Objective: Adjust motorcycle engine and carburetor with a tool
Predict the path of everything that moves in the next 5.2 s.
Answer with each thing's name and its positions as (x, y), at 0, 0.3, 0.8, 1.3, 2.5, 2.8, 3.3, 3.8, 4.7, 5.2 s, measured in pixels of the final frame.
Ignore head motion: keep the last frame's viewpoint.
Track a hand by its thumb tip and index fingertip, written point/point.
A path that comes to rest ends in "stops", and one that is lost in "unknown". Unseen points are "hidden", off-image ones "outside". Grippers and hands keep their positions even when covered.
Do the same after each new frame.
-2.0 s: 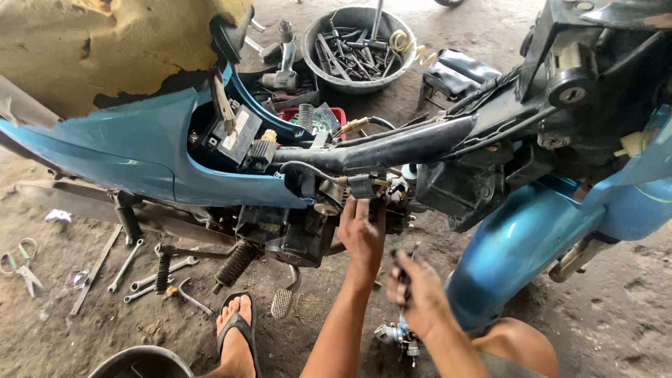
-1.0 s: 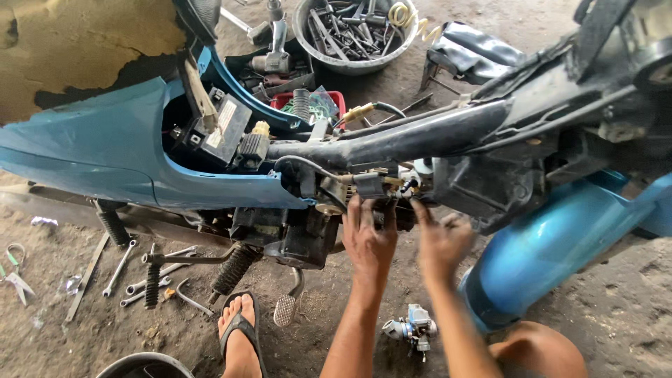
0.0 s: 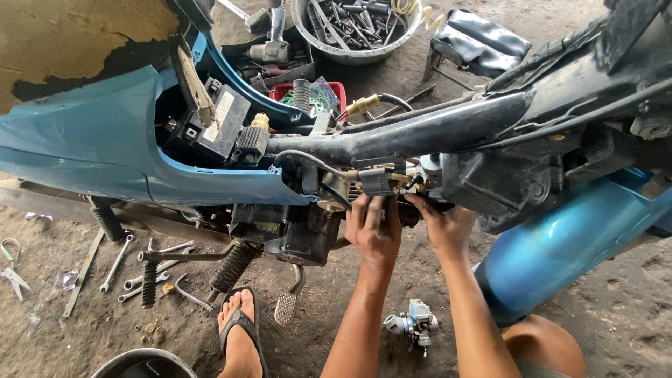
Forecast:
right hand: (408, 197)/(427, 184) (411, 194)/(430, 179) (407, 192)/(424, 177) (413, 192)/(432, 177) (412, 197)/(433, 181) (409, 189)/(435, 170) (410, 196)/(426, 185) (411, 197)/(429, 183) (411, 202)/(429, 191) (406, 201)/(431, 192)

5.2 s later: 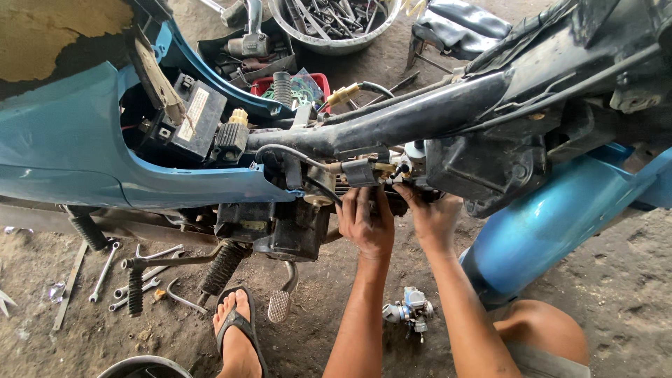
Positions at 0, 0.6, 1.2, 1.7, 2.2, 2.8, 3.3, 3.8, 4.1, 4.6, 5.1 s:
left hand: (380, 188)/(371, 186) (382, 193)/(376, 188) (361, 217)/(373, 186) (358, 214)/(369, 191) (345, 210)/(368, 194) (341, 206)/(356, 202) (343, 206)/(358, 200) (342, 207)/(358, 200) (341, 205)/(363, 195) (339, 209)/(369, 191) (341, 211)/(364, 196)
right hand: (395, 191)/(419, 181) (386, 194)/(388, 192) (377, 189)/(384, 185) (384, 189)/(382, 192) (386, 181)/(390, 187) (384, 187)/(386, 189) (383, 187)/(384, 193) (381, 188)/(393, 189) (380, 182)/(385, 188) stops

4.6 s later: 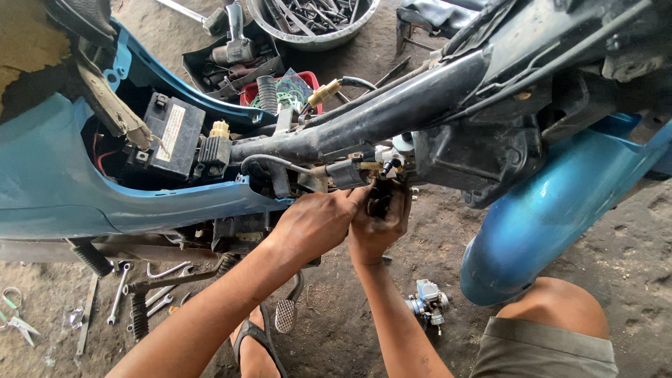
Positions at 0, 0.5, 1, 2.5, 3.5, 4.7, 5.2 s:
small metal wrench: (380, 203) (382, 201) (396, 253) (392, 211) (409, 205) (402, 208) (376, 218)
left hand: (334, 211)/(364, 189) (336, 212)/(359, 194) (345, 208)/(353, 198) (335, 214)/(359, 188) (334, 214)/(364, 189) stops
right hand: (373, 180)/(382, 184) (374, 181)/(378, 188) (400, 196)/(407, 193) (391, 220)/(393, 208) (426, 221)/(421, 209) (411, 223)/(402, 210) (365, 239)/(359, 238)

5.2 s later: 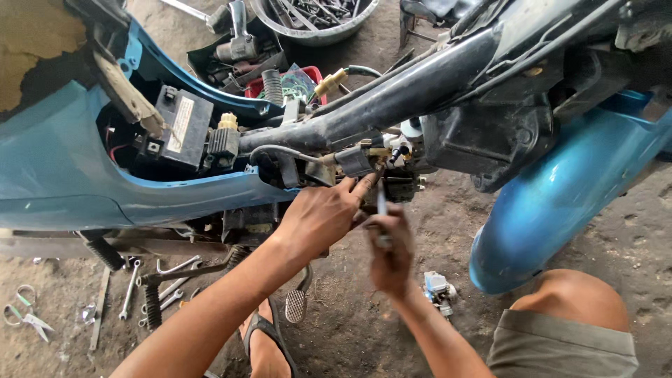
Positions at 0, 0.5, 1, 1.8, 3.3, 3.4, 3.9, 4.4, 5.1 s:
small metal wrench: (381, 206) (387, 204) (414, 191) (373, 209) (392, 203) (401, 197) (373, 215) (420, 180) (393, 201)
right hand: (371, 227)/(364, 227) (387, 221)/(380, 210) (435, 194)/(431, 184) (357, 230)/(355, 223) (403, 219)/(383, 230) (416, 208)/(399, 219) (368, 222)/(351, 243) (437, 176)/(438, 183) (391, 222)/(385, 233)

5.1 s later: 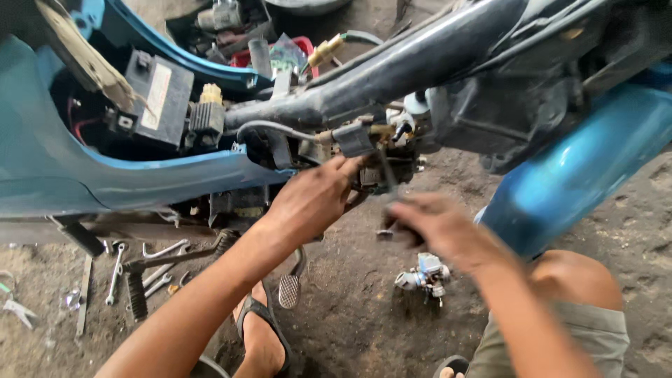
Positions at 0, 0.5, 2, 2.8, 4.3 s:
small metal wrench: (391, 184) (421, 172) (384, 187) (369, 189) (364, 190)
left hand: (347, 187)/(360, 163) (351, 180)/(341, 181) (349, 188)/(362, 169) (348, 188)/(360, 161) (333, 186)/(361, 160)
right hand: (389, 206)/(382, 218) (444, 179)/(442, 205) (373, 202)/(367, 222) (358, 208)/(346, 222) (350, 210)/(330, 222)

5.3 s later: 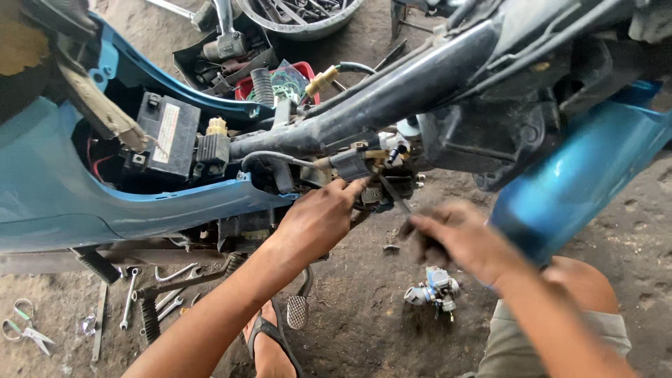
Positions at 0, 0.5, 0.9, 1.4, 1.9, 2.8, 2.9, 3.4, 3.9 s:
small metal wrench: (399, 202) (390, 201) (385, 211) (420, 181) (357, 215) (401, 201) (381, 216) (413, 182) (415, 194)
left hand: (341, 210)/(365, 185) (349, 206)/(367, 177) (341, 202)/(365, 177) (345, 205)/(366, 181) (369, 223)/(368, 174) (343, 205)/(367, 174) (342, 204)/(370, 173) (351, 206)/(366, 183) (354, 202)/(368, 175)
right hand: (408, 219)/(405, 237) (401, 226)/(389, 239) (373, 228)/(363, 247) (444, 178)/(440, 185) (346, 235)/(336, 232) (431, 216)/(413, 223) (382, 238)/(374, 235) (447, 184)/(443, 201) (429, 198)/(427, 215)

